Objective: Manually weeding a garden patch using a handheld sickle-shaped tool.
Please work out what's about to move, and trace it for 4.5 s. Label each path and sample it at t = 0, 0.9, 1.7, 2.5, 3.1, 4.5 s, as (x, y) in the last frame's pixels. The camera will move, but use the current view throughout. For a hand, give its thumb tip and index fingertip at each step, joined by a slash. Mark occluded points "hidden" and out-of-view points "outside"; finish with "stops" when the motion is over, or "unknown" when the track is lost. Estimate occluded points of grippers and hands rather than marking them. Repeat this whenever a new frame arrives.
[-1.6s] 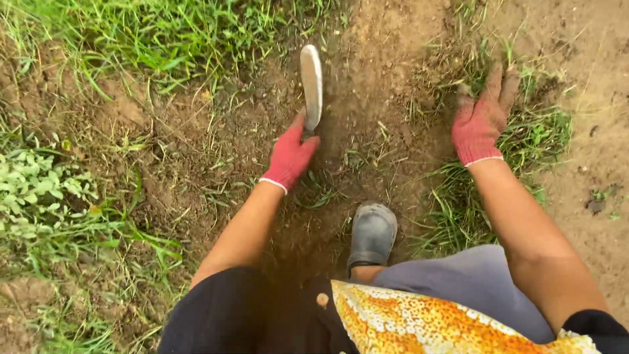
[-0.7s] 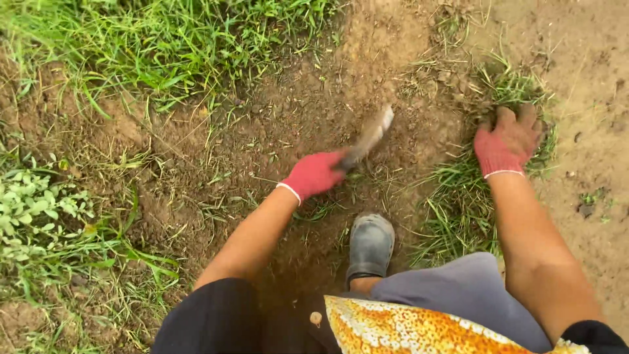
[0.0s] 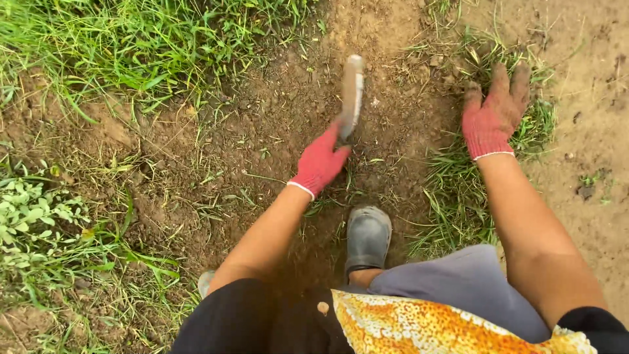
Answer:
curved metal weeding sickle: (351, 102) (275, 116) (377, 94) outside (368, 0) (300, 65)
left hand: (352, 156)/(349, 127) (287, 164)/(278, 139) (361, 132)/(352, 106) (250, 136)/(242, 131) (210, 69)/(209, 39) (173, 57)/(170, 23)
right hand: (473, 89)/(500, 65) (408, 94)/(419, 78) (373, 124)/(375, 114) (376, 29)/outside (376, 48)/outside (290, 105)/(313, 68)

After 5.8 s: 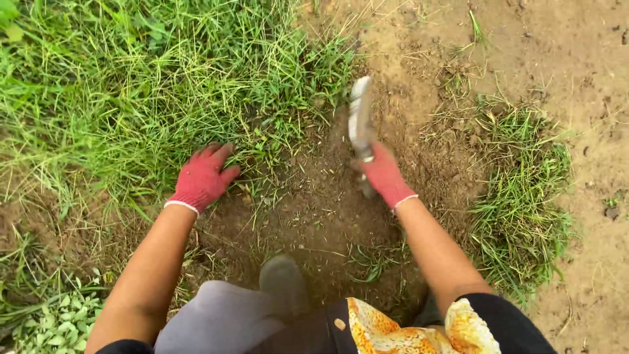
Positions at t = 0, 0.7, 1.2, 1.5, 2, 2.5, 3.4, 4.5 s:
curved metal weeding sickle: (360, 128) (370, 130) (371, 74) (360, 95) (387, 89) (359, 75) (343, 80) (346, 120)
left hand: (238, 170)/(231, 145) (345, 128)/(358, 107) (264, 105)/(258, 76) (261, 110)/(255, 83) (265, 112)/(257, 84) (262, 113)/(256, 83) stops
right hand: (352, 163)/(357, 145) (365, 160)/(374, 127) (372, 103)/(387, 78) (359, 128)/(361, 113) (369, 118)/(388, 93) (364, 114)/(368, 77) (353, 117)/(354, 80) (354, 150)/(354, 115)

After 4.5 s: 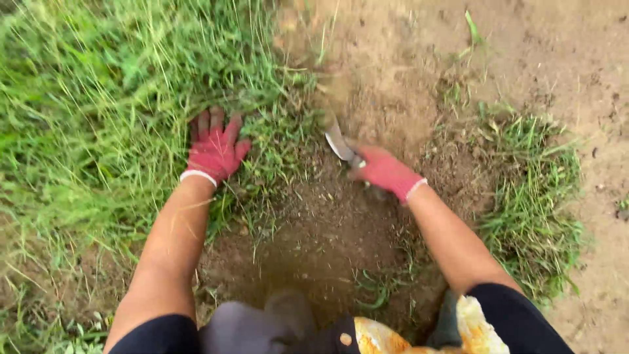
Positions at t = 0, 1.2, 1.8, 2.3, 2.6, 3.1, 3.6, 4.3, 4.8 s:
curved metal weeding sickle: (339, 144) (457, 121) (288, 208) (158, 301) (154, 277) (176, 260) (103, 271) (172, 256) (141, 256)
left hand: (248, 144)/(238, 113) (250, 148)/(241, 115) (301, 276)/(280, 227) (181, 334)/(169, 321) (170, 309)/(164, 292) (186, 300)/(178, 277) (139, 291)/(121, 280) (178, 298)/(168, 267) (169, 291)/(164, 285)
right hand: (350, 176)/(347, 138) (443, 161)/(456, 132) (285, 227)/(281, 226) (207, 295)/(208, 283) (196, 215)/(205, 211) (202, 226)/(207, 222) (206, 231)/(210, 227) (230, 228)/(227, 224) (229, 238)/(226, 234)

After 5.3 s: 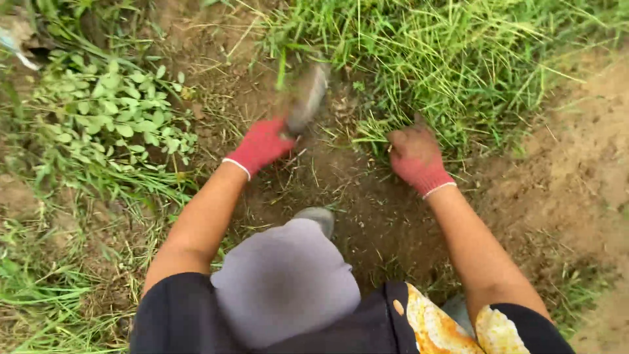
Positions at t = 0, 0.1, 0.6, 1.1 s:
curved metal weeding sickle: (307, 103) (311, 101) (296, 80) (331, 136)
left hand: (293, 142)/(291, 122) (300, 141)/(299, 127) (288, 124)/(274, 93) (309, 158)/(319, 133)
right hand: (399, 150)/(395, 142) (391, 145)/(389, 138) (380, 136)/(375, 129) (390, 125)/(388, 112)

